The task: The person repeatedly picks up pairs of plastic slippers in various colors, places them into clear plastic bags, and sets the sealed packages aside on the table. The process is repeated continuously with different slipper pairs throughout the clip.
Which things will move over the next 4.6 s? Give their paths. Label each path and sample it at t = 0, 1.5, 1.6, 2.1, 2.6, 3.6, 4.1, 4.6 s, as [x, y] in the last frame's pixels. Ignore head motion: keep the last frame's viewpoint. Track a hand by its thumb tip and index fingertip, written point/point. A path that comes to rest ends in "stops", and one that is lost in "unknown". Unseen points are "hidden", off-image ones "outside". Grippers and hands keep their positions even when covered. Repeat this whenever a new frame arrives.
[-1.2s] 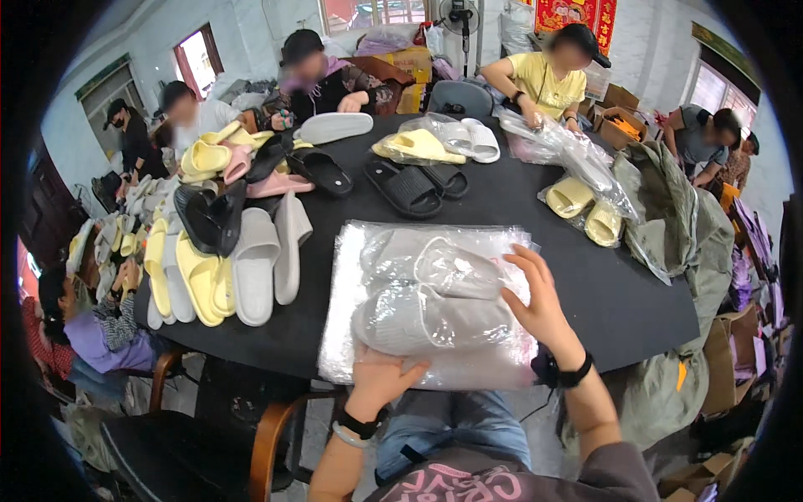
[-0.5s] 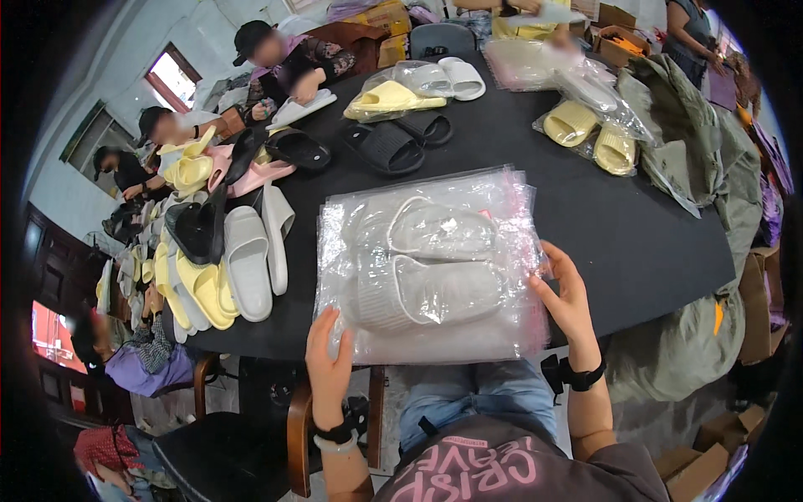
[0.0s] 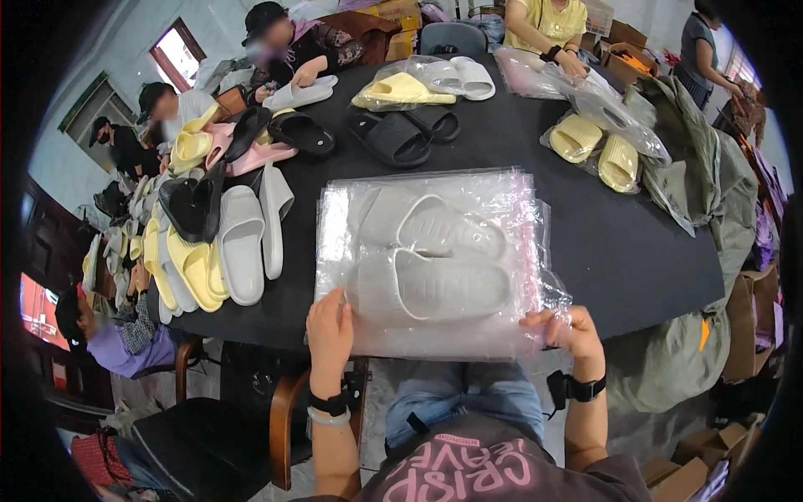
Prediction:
pair of light grey slippers: [429, 257] [518, 248] [529, 239] [652, 231] [667, 242] [444, 265] [449, 270] [439, 277]
clear plastic bag: [439, 270] [440, 278] [444, 272] [485, 289] [480, 283] [438, 263] [424, 261] [424, 261]
left hand: [347, 308]/[339, 287] [303, 313]/[304, 297] [295, 313]/[295, 297] [358, 314]/[361, 297] [376, 305]/[357, 280] [336, 289]/[332, 260] [342, 300]/[339, 269] [448, 285]/[435, 259]
right hand: [552, 333]/[548, 344] [546, 276]/[536, 266] [557, 259]/[549, 259] [664, 269]/[653, 247] [677, 289]/[668, 269] [438, 286]/[435, 259] [534, 282]/[538, 253] [521, 298]/[516, 269]

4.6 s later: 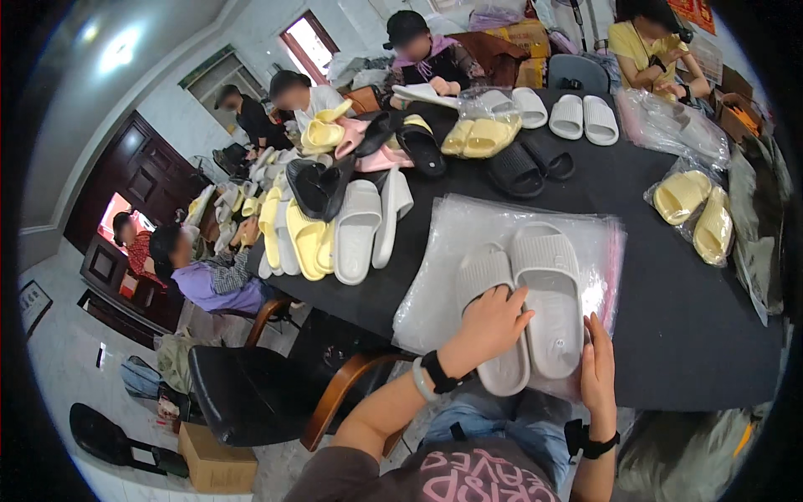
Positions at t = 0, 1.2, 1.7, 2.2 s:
pair of light grey slippers: [523, 305] [310, 159] stops
left hand: [529, 315]/[525, 288] [399, 231]/[387, 201] [443, 302]/[428, 271] [462, 311]/[451, 276]
right hand: [589, 346]/[594, 317] [580, 351]/[590, 325] [617, 331]/[635, 301] [597, 341]/[617, 303]

